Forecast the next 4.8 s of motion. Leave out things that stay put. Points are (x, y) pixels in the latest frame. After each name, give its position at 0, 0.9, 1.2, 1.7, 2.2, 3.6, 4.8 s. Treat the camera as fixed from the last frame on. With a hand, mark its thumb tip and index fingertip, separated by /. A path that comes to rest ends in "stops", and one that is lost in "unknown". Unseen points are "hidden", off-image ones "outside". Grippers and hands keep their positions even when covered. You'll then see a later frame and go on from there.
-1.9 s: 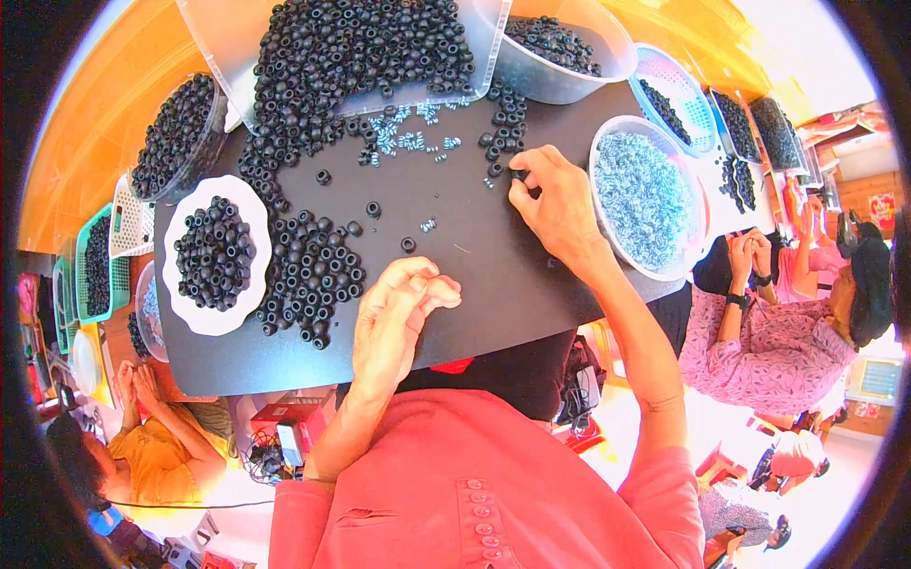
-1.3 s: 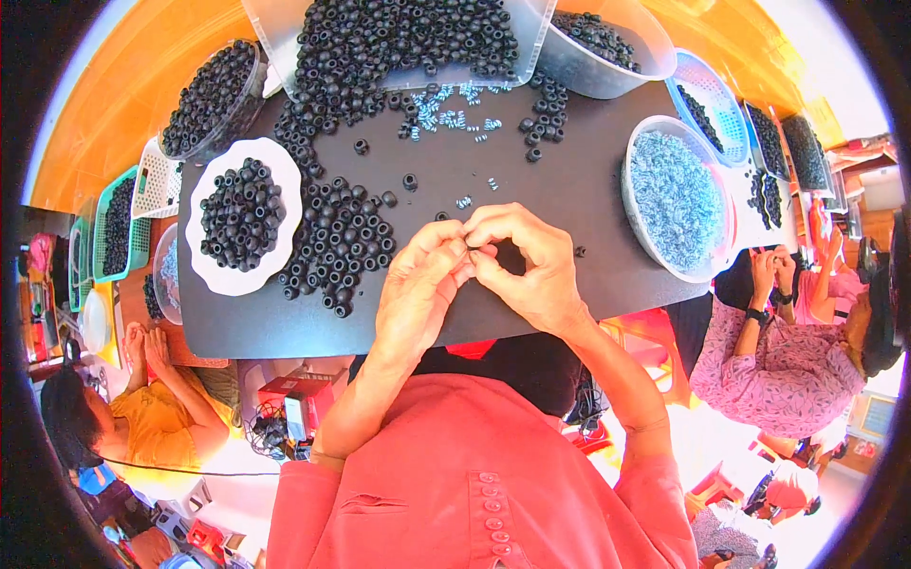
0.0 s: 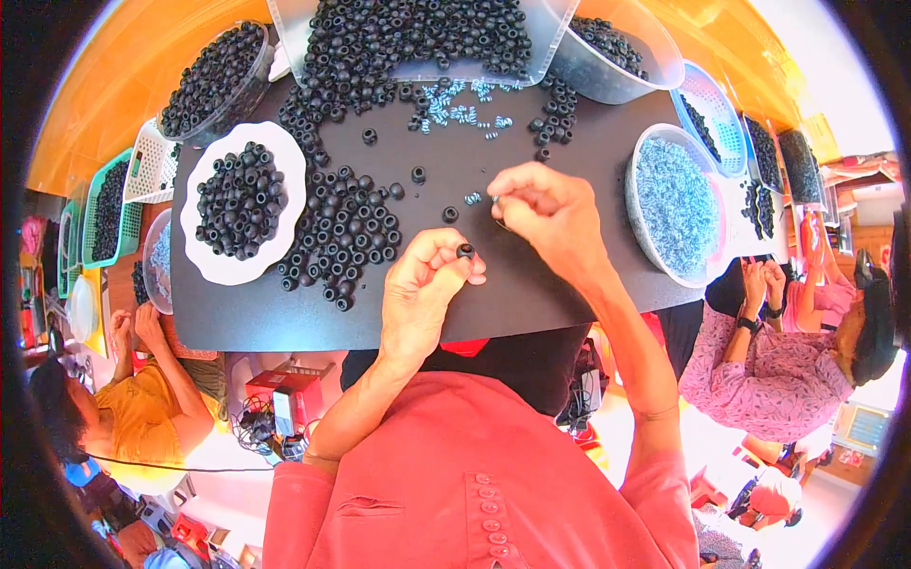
right hand: (502, 202)/(496, 192) (487, 261)/(482, 243) (480, 257)/(475, 244) (421, 127)/(409, 115) (460, 177)/(448, 171) (465, 246)/(455, 237) (484, 265)/(477, 244)

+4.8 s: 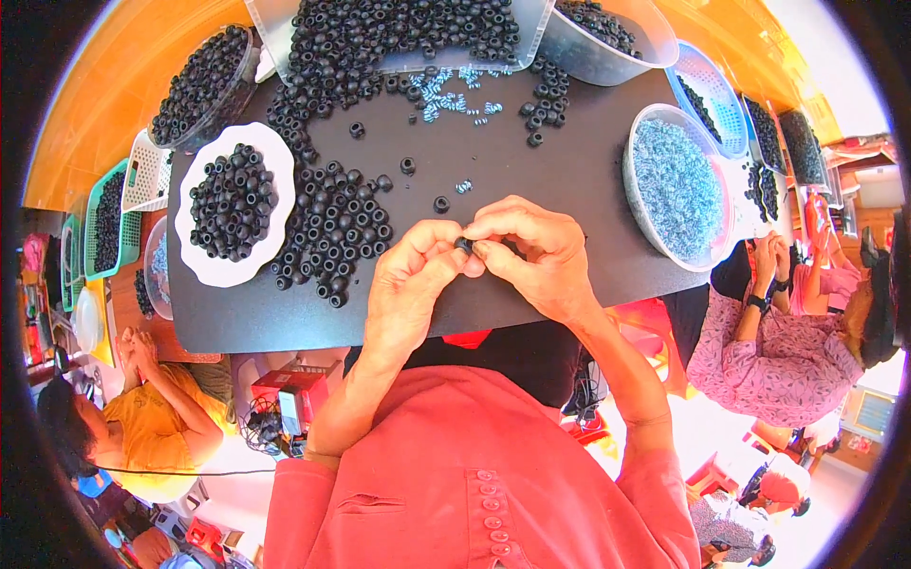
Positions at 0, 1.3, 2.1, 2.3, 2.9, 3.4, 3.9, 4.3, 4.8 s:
left hand: (456, 251)/(467, 240) (455, 250)/(469, 233) (452, 246)/(482, 244) (450, 251)/(474, 246) (454, 241)/(471, 253) (446, 239)/(470, 255) (434, 239)/(477, 249) (451, 252)/(487, 263) (463, 249)/(496, 264)
right hand: (480, 254)/(470, 232) (472, 257)/(460, 228) (467, 253)/(466, 225) (466, 255)/(464, 219) (462, 257)/(460, 218) (464, 252)/(467, 225) (650, 34)/(652, 45) (433, 140)/(418, 124) (387, 191)/(368, 172)

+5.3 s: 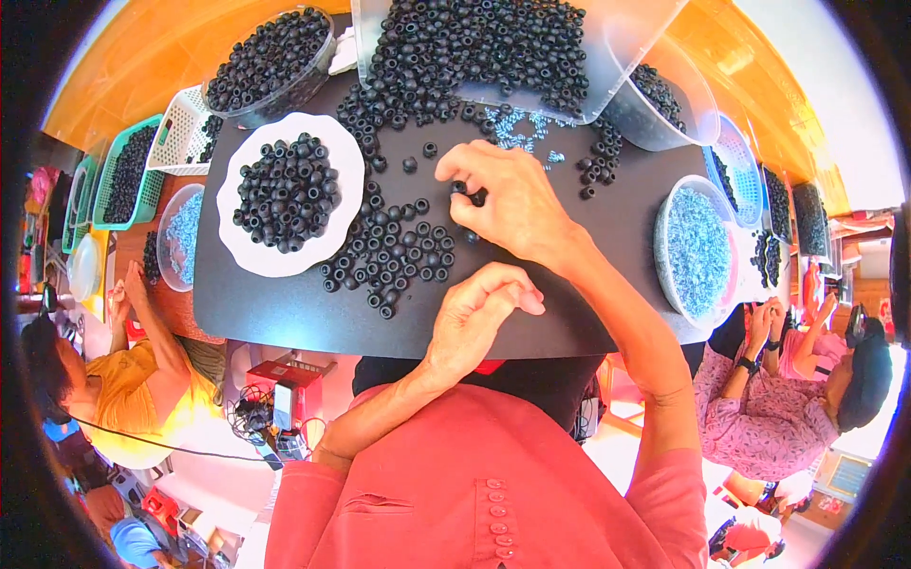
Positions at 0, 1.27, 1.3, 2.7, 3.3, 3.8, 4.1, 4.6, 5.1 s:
black plastic bead: (460, 186) (514, 282) (514, 282) (518, 294) (503, 275) stops
left hand: (515, 287)/(530, 291) (501, 282)/(514, 274) (502, 282)/(515, 273) (510, 306)/(520, 287) (492, 279)/(509, 275) (487, 277)/(504, 271) (494, 271)/(510, 262) stops
right hand: (461, 198)/(454, 180) (528, 294)/(533, 278) (528, 294)/(533, 278) (535, 305)/(543, 297) (548, 204)/(556, 198) (530, 214)/(523, 203) (513, 270)/(516, 261) (549, 233)/(554, 221) (543, 236)/(538, 223)

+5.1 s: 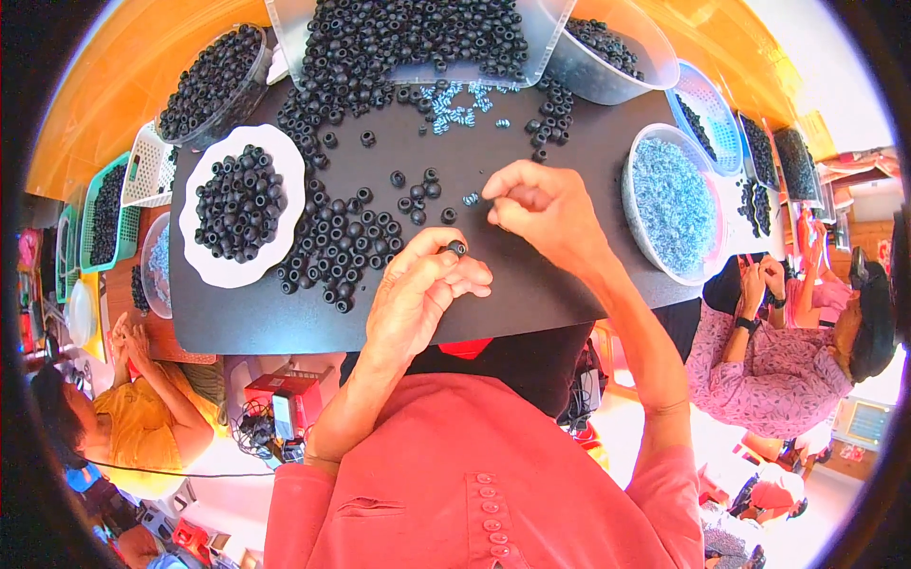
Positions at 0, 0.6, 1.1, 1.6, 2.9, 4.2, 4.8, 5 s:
left hand: (442, 254)/(461, 240) (452, 253)/(470, 237) (453, 253)/(470, 236) (454, 248)/(476, 233) (458, 252)/(493, 258) (474, 215)/(476, 190) (460, 210)/(465, 186) (463, 206)/(465, 187)
right hand: (500, 209)/(494, 196) (481, 253)/(476, 237) (475, 264)/(469, 229) (468, 258)/(469, 226) (529, 143)/(531, 138) (494, 190)/(490, 184) (482, 201)/(475, 186) (484, 199)/(476, 183)

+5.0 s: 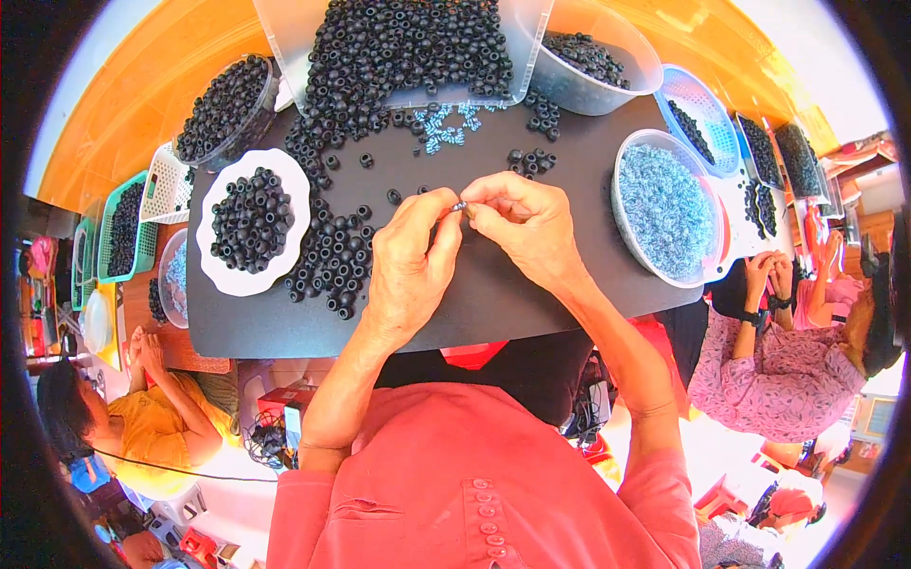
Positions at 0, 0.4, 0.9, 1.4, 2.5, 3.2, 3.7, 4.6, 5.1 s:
small metal spring: (460, 206) (466, 198) (491, 146) hidden hidden hidden hidden hidden hidden
left hand: (453, 218)/(454, 201) (454, 188)/(463, 202) (441, 217)/(444, 189) (474, 299)/(476, 290) (474, 301)/(479, 295) (474, 302)/(481, 296) (480, 304)/(485, 293) (476, 300)/(482, 293) (474, 304)/(477, 296)
right hand: (474, 211)/(466, 196) (472, 200)/(472, 195) (519, 186)/(516, 179) (507, 124)/(504, 109) (525, 80)/(524, 62) (510, 212)/(511, 205) (464, 162)/(457, 147) (491, 210)/(494, 190) (506, 205)/(504, 193)

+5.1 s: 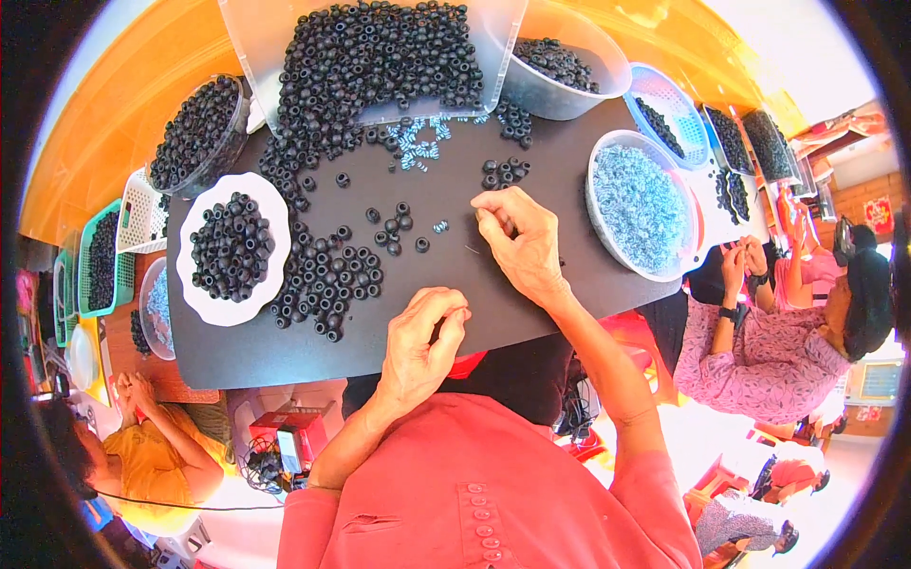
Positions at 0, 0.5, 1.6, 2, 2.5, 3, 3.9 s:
small metal spring: hidden hidden (398, 167) (468, 73) hidden hidden hidden
right hand: (483, 215)/(480, 204) (457, 172)/(452, 160) (406, 171)/(411, 161) (473, 99)/(487, 92) (465, 220)/(474, 203) (425, 163)/(419, 149) (469, 204)/(467, 188)

